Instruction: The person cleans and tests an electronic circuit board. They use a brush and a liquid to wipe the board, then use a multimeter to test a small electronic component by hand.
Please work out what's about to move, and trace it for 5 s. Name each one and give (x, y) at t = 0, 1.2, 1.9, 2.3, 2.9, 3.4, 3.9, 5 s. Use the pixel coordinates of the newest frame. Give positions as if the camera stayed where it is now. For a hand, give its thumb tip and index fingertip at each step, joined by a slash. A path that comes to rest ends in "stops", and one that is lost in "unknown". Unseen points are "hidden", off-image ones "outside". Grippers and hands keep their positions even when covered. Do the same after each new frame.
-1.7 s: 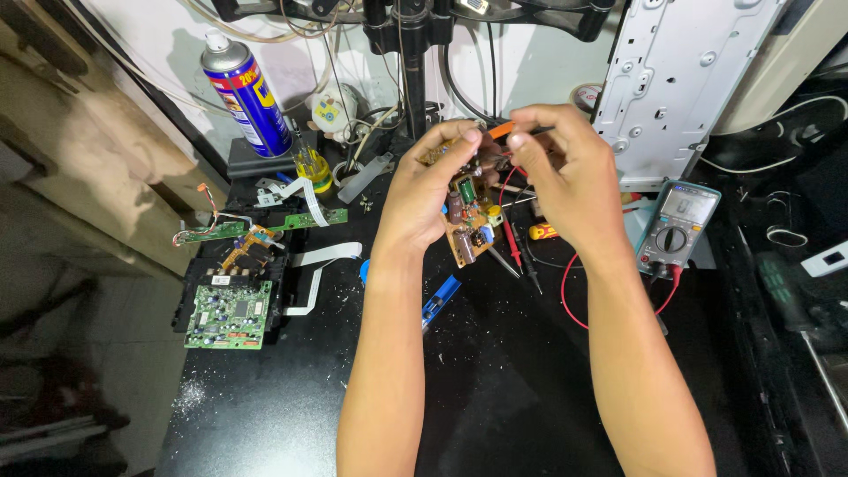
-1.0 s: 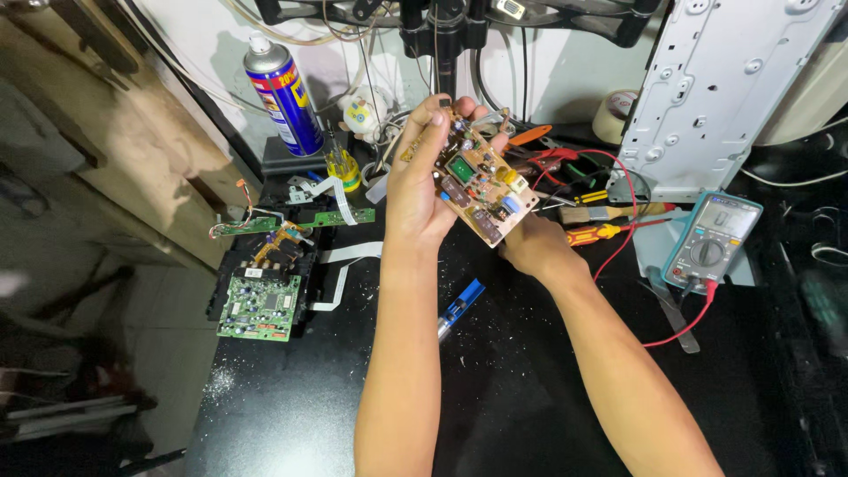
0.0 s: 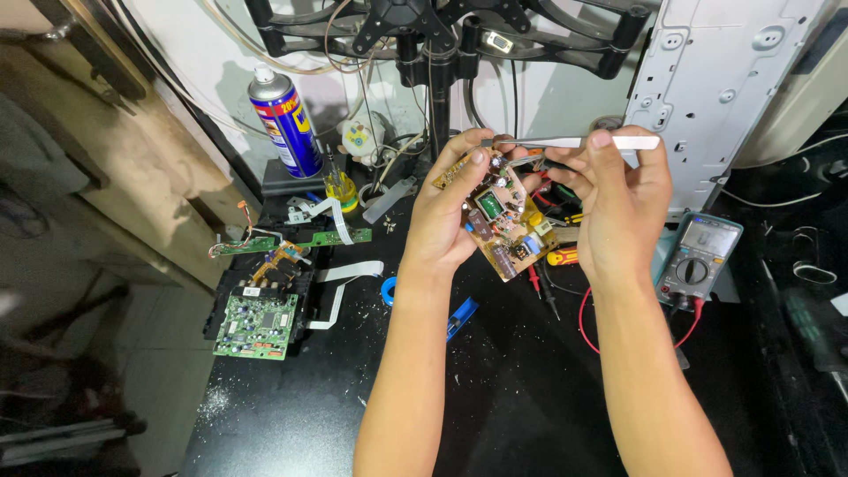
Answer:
brown and green circuit board: (494, 212) (460, 183) (477, 157) (485, 139) (452, 142) (456, 153) stops
silver metal tweezers: (580, 142) (566, 142) (562, 148) (569, 150) (555, 146) (539, 155) (530, 161) (524, 161)
left hand: (480, 155)/(488, 139) (382, 142)/(412, 111) (466, 169)/(457, 124) (472, 169)/(446, 120) (424, 166)/(425, 132) stops
right hand: (601, 135)/(607, 134) (592, 139)/(585, 148) (580, 148)/(569, 155) (584, 149)/(575, 154) (578, 140)/(581, 143) (555, 147)/(559, 150) (546, 151)/(551, 158) (545, 154)/(547, 157)

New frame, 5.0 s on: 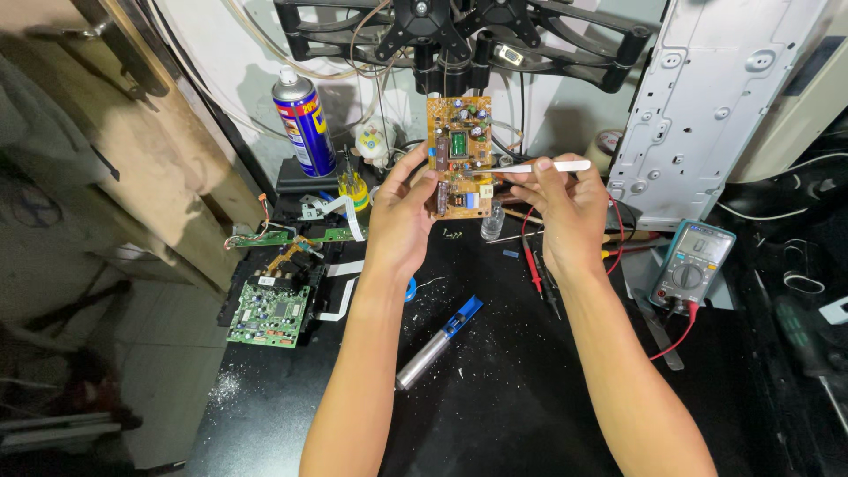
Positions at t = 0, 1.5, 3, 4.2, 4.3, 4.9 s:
left hand: (433, 172)/(436, 143) (433, 173)/(435, 143) (432, 172)/(432, 142) (450, 180)/(435, 138) (462, 185)/(435, 136) (458, 187)/(423, 145)

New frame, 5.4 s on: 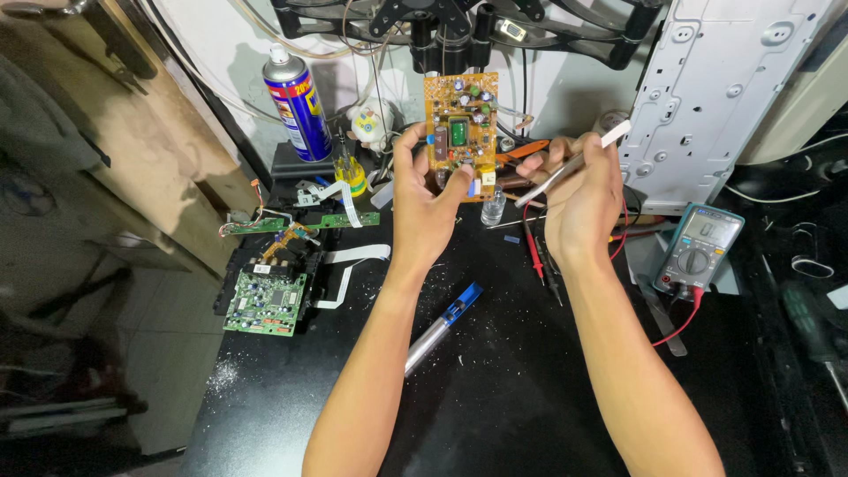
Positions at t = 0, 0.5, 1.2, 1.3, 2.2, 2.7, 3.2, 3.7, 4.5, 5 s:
brown and green circuit board: (460, 136) (474, 138) (492, 138) (495, 138) (495, 150) (497, 150) (504, 152) (495, 151) (497, 151) (479, 144)
silver metal tweezers: (572, 164) (533, 174) (539, 179) (540, 178) (532, 165) (526, 173) (529, 177) (528, 181) (534, 175) (555, 167)
left hand: (468, 170)/(433, 127) (479, 173)/(443, 124) (486, 179)/(460, 129) (491, 180)/(462, 125) (484, 172)/(471, 126) (477, 169)/(470, 127) (484, 172)/(478, 126) (475, 170)/(470, 128) (473, 173)/(471, 128) (453, 165)/(449, 124)
right hand: (594, 139)/(579, 148) (501, 173)/(510, 157) (503, 167)/(519, 163) (503, 167)/(519, 163) (510, 164)/(509, 168) (508, 171)/(509, 169) (505, 174)/(503, 171) (517, 166)/(512, 172) (506, 171)/(513, 157) (536, 152)/(534, 161)

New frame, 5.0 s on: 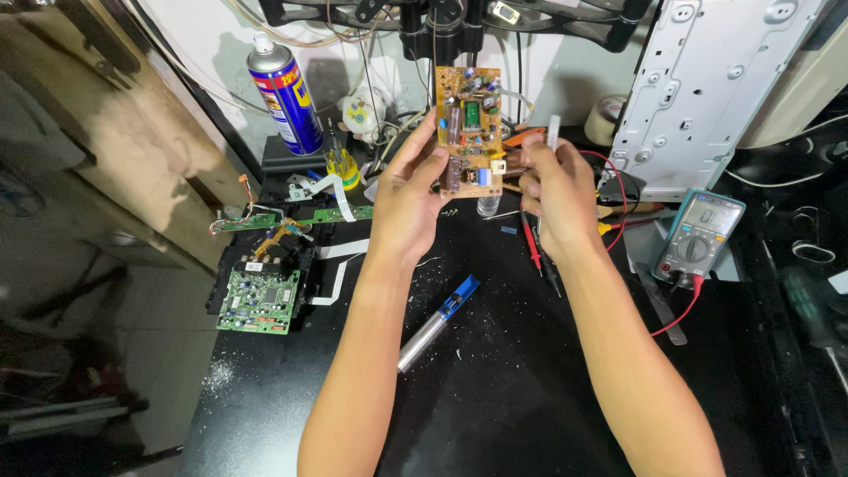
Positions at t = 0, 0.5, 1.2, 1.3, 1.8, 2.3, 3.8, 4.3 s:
brown and green circuit board: (470, 131) (454, 121) (472, 111) (475, 110) (481, 110) (477, 112) (500, 231) (509, 248)
silver metal tweezers: (550, 154) (501, 189) (531, 178) (529, 181) (530, 189) (523, 194) (542, 241) (546, 258)
left hand: (444, 154)/(439, 111) (442, 151)/(426, 106) (460, 152)/(461, 120) (461, 153)/(460, 121) (470, 157)/(470, 129) (469, 155)/(463, 128) (475, 224)/(465, 184) (484, 234)/(480, 205)
right hand: (530, 139)/(528, 148) (453, 200)/(479, 138) (502, 159)/(496, 154) (509, 158)/(503, 156) (549, 128)/(504, 145) (551, 129)/(495, 148) (520, 246)/(531, 257) (524, 267)/(541, 272)

